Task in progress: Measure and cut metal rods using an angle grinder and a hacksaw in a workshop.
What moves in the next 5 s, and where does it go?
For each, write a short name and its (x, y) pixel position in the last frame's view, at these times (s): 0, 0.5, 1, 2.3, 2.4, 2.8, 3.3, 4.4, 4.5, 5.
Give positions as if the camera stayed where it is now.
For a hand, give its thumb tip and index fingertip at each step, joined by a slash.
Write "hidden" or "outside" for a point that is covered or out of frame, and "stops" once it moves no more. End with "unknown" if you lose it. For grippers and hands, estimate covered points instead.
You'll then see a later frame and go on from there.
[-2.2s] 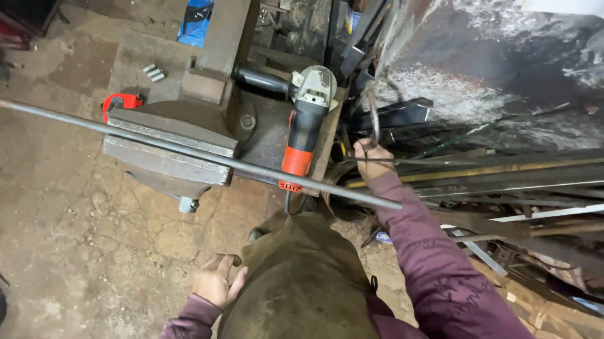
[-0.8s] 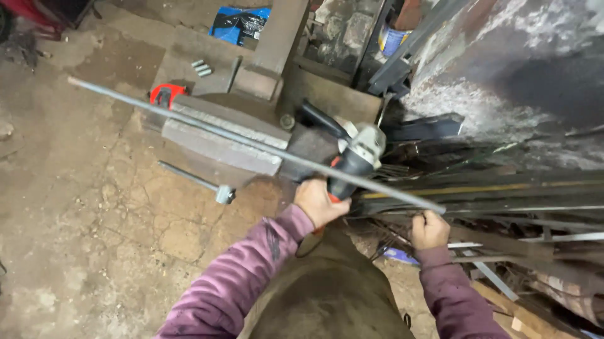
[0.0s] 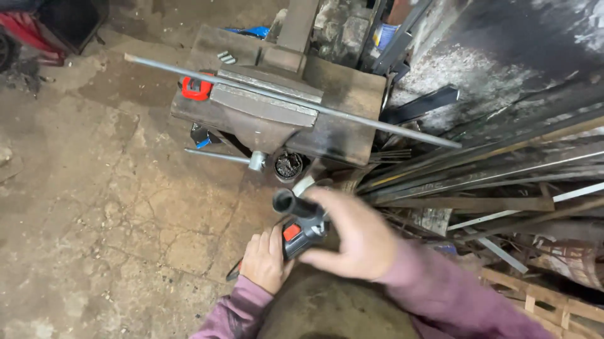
orange and black angle grinder: (298, 233) (316, 205) (335, 193) (343, 176) (343, 175) (342, 175) (338, 175) (342, 169) stops
left hand: (291, 259)/(277, 221) (318, 236)/(310, 202) (333, 207)/(329, 199) (346, 191)/(328, 165) (348, 189)/(330, 163) (342, 193)/(326, 171) (335, 196)/(319, 183) (357, 187)/(341, 163) (354, 187)/(335, 162) (346, 196)/(339, 185)
right hand: (306, 253)/(312, 192) (303, 275)/(328, 248) (328, 233)/(348, 218) (334, 206)/(360, 194) (335, 205)/(361, 191) (338, 204)/(357, 192) (337, 203)/(361, 192) (342, 204)/(364, 191) (343, 203)/(366, 191) (344, 199)/(362, 188)

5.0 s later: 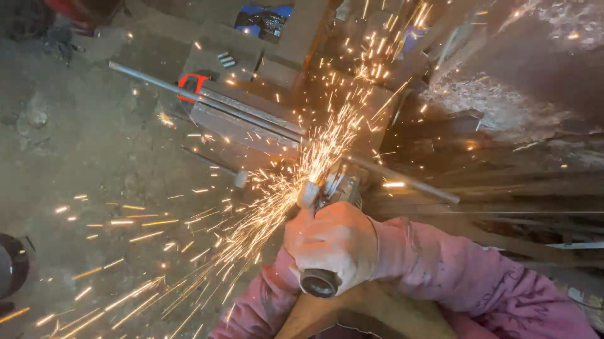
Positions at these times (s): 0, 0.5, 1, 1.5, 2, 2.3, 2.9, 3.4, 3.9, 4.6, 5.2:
short steel rod section: (400, 177) (400, 177) (400, 177) (400, 177) (400, 177) (391, 172) stops
left hand: (326, 232)/(322, 217) (332, 231)/(329, 219) (329, 227)/(322, 205) (328, 224)/(326, 209) (338, 223)/(325, 209) (354, 228)/(321, 203) (355, 227)/(326, 199) (356, 225)/(325, 194) (355, 224)/(325, 200) (353, 223)/(320, 196) (360, 227)/(322, 206)
right hand: (298, 268)/(317, 261) (300, 263)/(309, 254) (298, 260)/(322, 255) (300, 256)/(322, 254) (332, 325)/(325, 248) (395, 176)/(406, 161) (392, 183)/(411, 179) (392, 182)/(410, 179) (393, 180)/(408, 178) (393, 180)/(408, 176) (389, 181)/(403, 176)

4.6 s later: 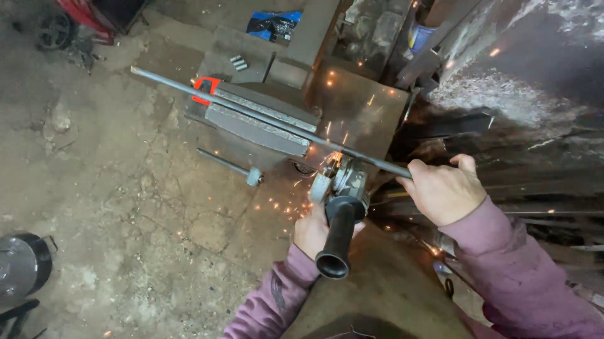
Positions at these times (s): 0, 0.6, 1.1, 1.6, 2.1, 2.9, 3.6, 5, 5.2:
short steel rod section: (398, 170) (399, 172) (401, 174) (401, 174) (402, 175) (398, 172) (396, 171) (403, 150) (402, 151)
left hand: (360, 226)/(327, 199) (367, 230)/(329, 209) (368, 224)/(333, 200) (366, 222)/(335, 198) (367, 222)/(334, 192) (366, 229)/(332, 203) (363, 229)/(334, 209) (360, 215)/(335, 205) (366, 223)/(334, 215)
right hand: (401, 183)/(416, 178) (396, 184)/(411, 178) (397, 186)/(415, 183) (398, 187)/(412, 183) (398, 187)/(414, 183) (396, 184)/(413, 178) (394, 185)/(416, 183) (406, 161)/(415, 148) (408, 160)/(411, 145)

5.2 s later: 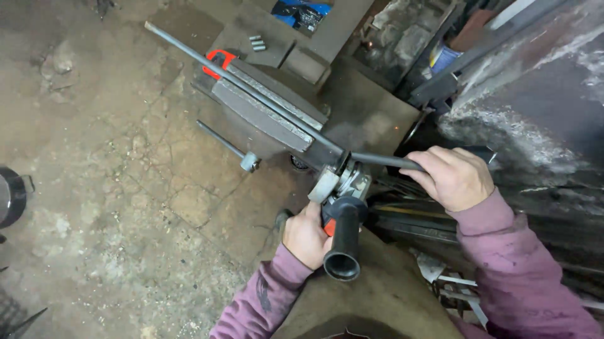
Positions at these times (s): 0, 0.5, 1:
orange and black angle grinder: (343, 208) (338, 230) (331, 244)
short steel rod section: (401, 163) (403, 181) (400, 200)
left hand: (350, 226)/(321, 211) (339, 249)/(317, 224) (331, 265)/(310, 233)
right hand: (405, 173)/(411, 160) (409, 187)/(411, 174) (398, 210)/(413, 193)

